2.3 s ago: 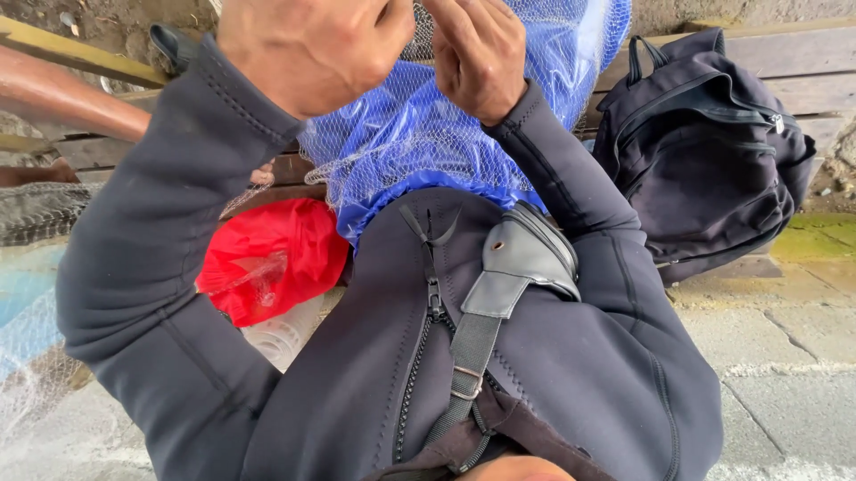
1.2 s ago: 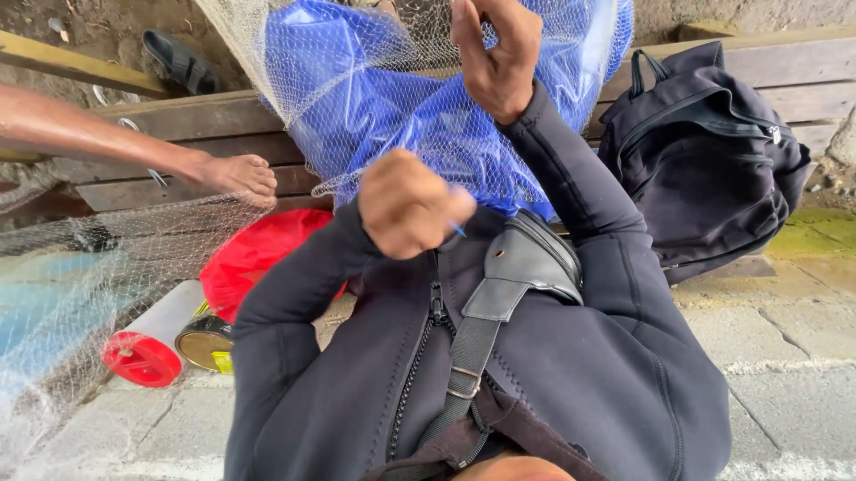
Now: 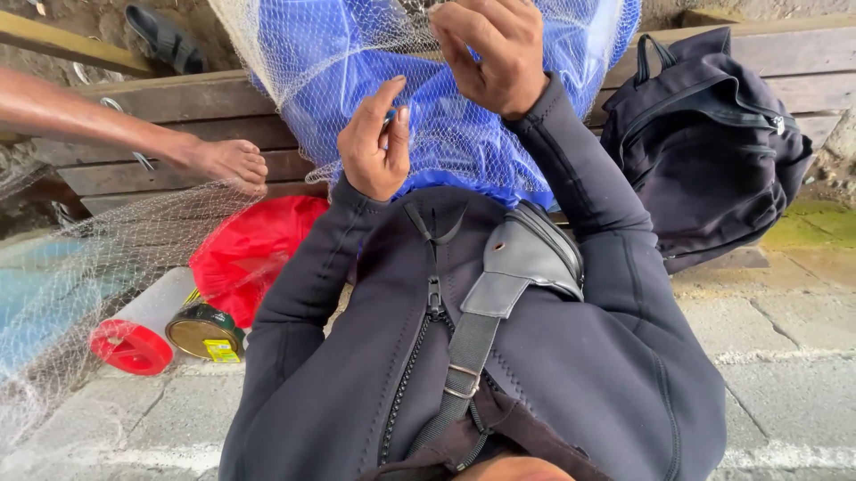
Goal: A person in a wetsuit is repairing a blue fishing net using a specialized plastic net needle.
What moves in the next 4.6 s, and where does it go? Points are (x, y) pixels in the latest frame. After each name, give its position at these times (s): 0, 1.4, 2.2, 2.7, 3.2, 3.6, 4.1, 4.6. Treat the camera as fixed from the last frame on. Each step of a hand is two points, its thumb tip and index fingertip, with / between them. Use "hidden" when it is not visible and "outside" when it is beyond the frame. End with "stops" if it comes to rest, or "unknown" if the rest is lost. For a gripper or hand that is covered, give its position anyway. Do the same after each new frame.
blue plastic net needle: (392, 115) hidden hidden hidden hidden (432, 63) (433, 56) (483, 41)
white mesh fishing net: (395, 67) (393, 85) (398, 83) (398, 73) (409, 80) (434, 91) (435, 93) (344, 78)
left hand: (402, 111)/(401, 84) (401, 156)/(414, 153) (296, 74)/(323, 48) (368, 148)/(393, 173) (362, 98)/(376, 90) (427, 72)/(427, 58) (433, 66)/(436, 47) (485, 52)/(494, 19)
right hand: (437, 19)/(434, 20) (429, 44)/(426, 37) (485, 25)/(471, 27) outside (472, 67)/(471, 75) (465, 72)/(461, 69) (461, 71)/(460, 69) (472, 59)/(478, 42)

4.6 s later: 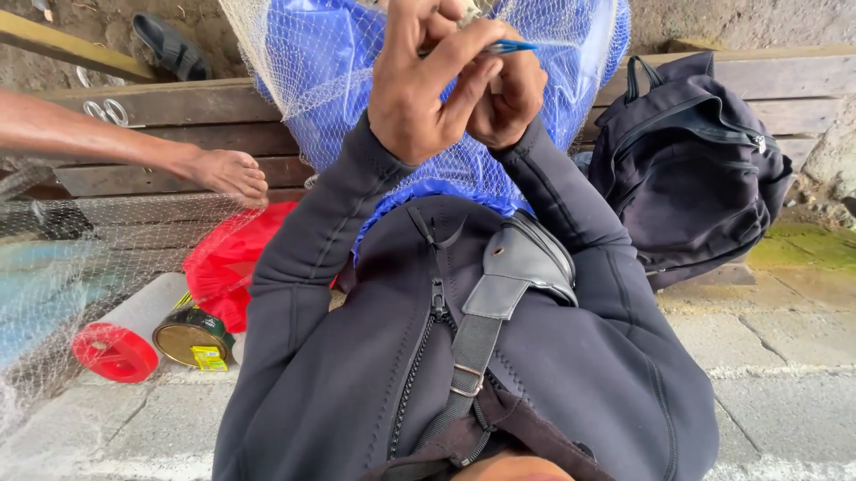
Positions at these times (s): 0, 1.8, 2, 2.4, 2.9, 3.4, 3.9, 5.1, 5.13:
blue plastic net needle: (490, 47) hidden hidden hidden hidden (358, 102) hidden (464, 38) (463, 38)
white mesh fishing net: (354, 80) hidden (425, 73) (404, 69) (404, 66) (405, 72) (432, 83) (467, 75) (466, 75)
left hand: (491, 57)/(500, 26) (370, 123)/(389, 86) (406, 104)/(405, 63) (417, 120)/(430, 91) (406, 117)/(430, 92) (383, 95)/(399, 75) (407, 106)/(396, 83) (459, 45)/(457, 41) (459, 46)/(456, 40)

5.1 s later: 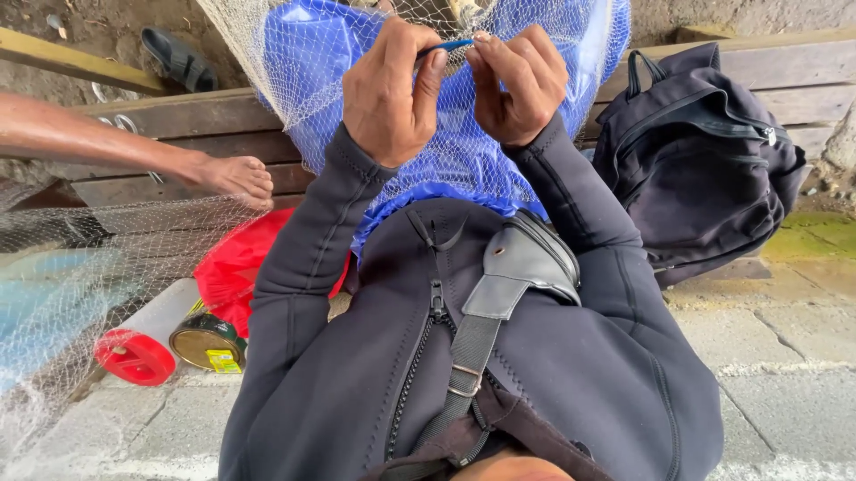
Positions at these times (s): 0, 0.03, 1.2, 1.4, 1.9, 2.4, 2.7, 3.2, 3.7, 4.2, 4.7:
blue plastic net needle: (445, 47) (444, 47) (441, 123) (395, 90) (373, 42) (407, 86) hidden hidden hidden (365, 141) (399, 117)
white mesh fishing net: (452, 83) (451, 83) (377, 70) (396, 54) (335, 71) (442, 56) (389, 69) (387, 64) (382, 73) (414, 106) (404, 116)
left hand: (441, 55)/(439, 50) (440, 56)/(439, 49) (477, 161)/(503, 175) (462, 106)/(486, 113) (459, 50)/(457, 66) (435, 146)/(457, 97) (366, 158)/(388, 140) (414, 130)/(430, 104) (413, 137)/(429, 112) (367, 122)/(392, 102) (344, 140)/(358, 129)
right hand: (470, 52)/(479, 43) (469, 52)/(478, 43) (471, 45)/(465, 38) (475, 24)/(470, 23) (468, 20)/(459, 28) (461, 15)/(455, 24) (448, 15)/(441, 21) (426, 21)/(431, 37) (423, 38)/(421, 22) (507, 63)/(476, 75) (525, 51)/(492, 57)

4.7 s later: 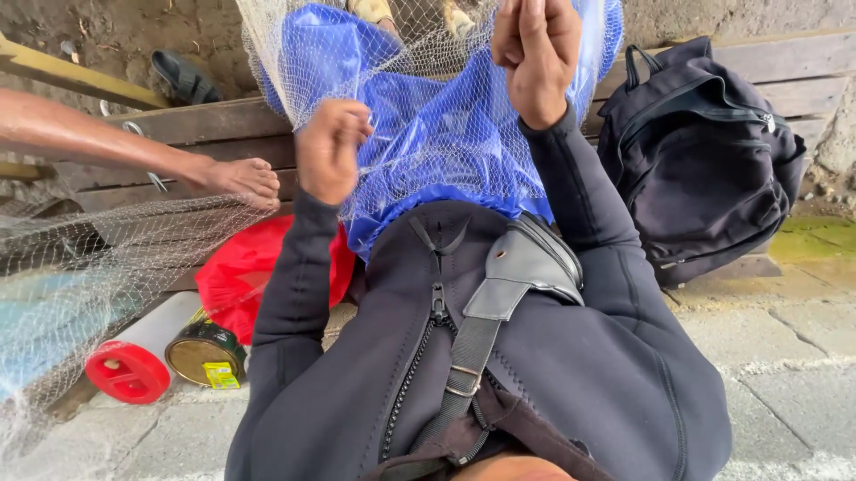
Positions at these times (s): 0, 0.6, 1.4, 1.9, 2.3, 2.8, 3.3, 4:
blue plastic net needle: (410, 84) (457, 47) (500, 33) (441, 96) outside (394, 114) (292, 67) outside
white mesh fishing net: (415, 83) (464, 82) (363, 74) (343, 63) (428, 53) (410, 25) (384, 38) (382, 54)
left hand: (353, 120)/(366, 111) (453, 54)/(446, 36) (501, 30)/(510, 16) (439, 102)/(456, 77) outside (399, 87)/(407, 77) (292, 71)/(298, 45) (327, 4)/outside
right hand: (533, 9)/(500, 20) (492, 80)/(484, 46) (484, 63)/(485, 76) (459, 52)/(452, 39) (452, 28)/(450, 12) (445, 49)/outside (416, 51)/(405, 1) outside

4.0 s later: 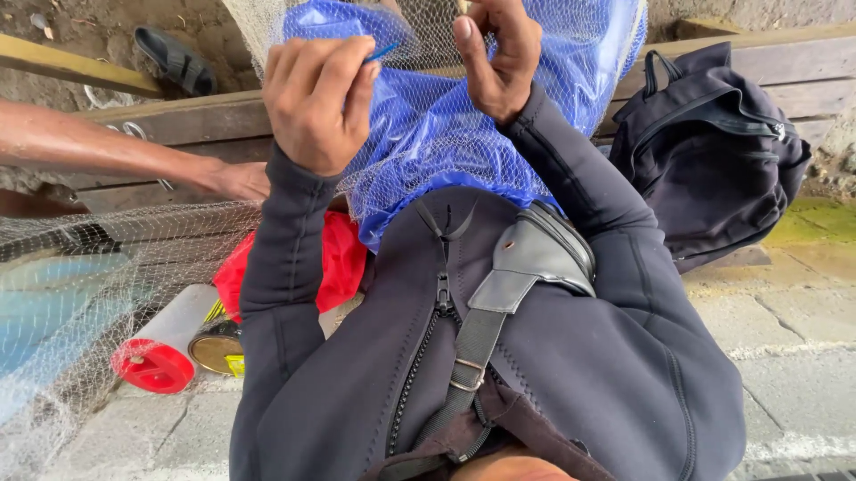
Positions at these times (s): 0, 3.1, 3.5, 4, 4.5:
blue plastic net needle: (376, 55) (153, 310) (307, 197) (331, 205) (300, 186)
white mesh fishing net: (415, 94) (400, 87) (394, 89) (404, 98) (407, 102)
left hand: (369, 62)/(372, 43) (166, 302)/(195, 294) (325, 198)/(320, 172) (350, 207)/(356, 201) (323, 183)/(331, 189)
right hand: (466, 31)/(458, 21) outside/(427, 3) outside outside (492, 14)/(491, 25)

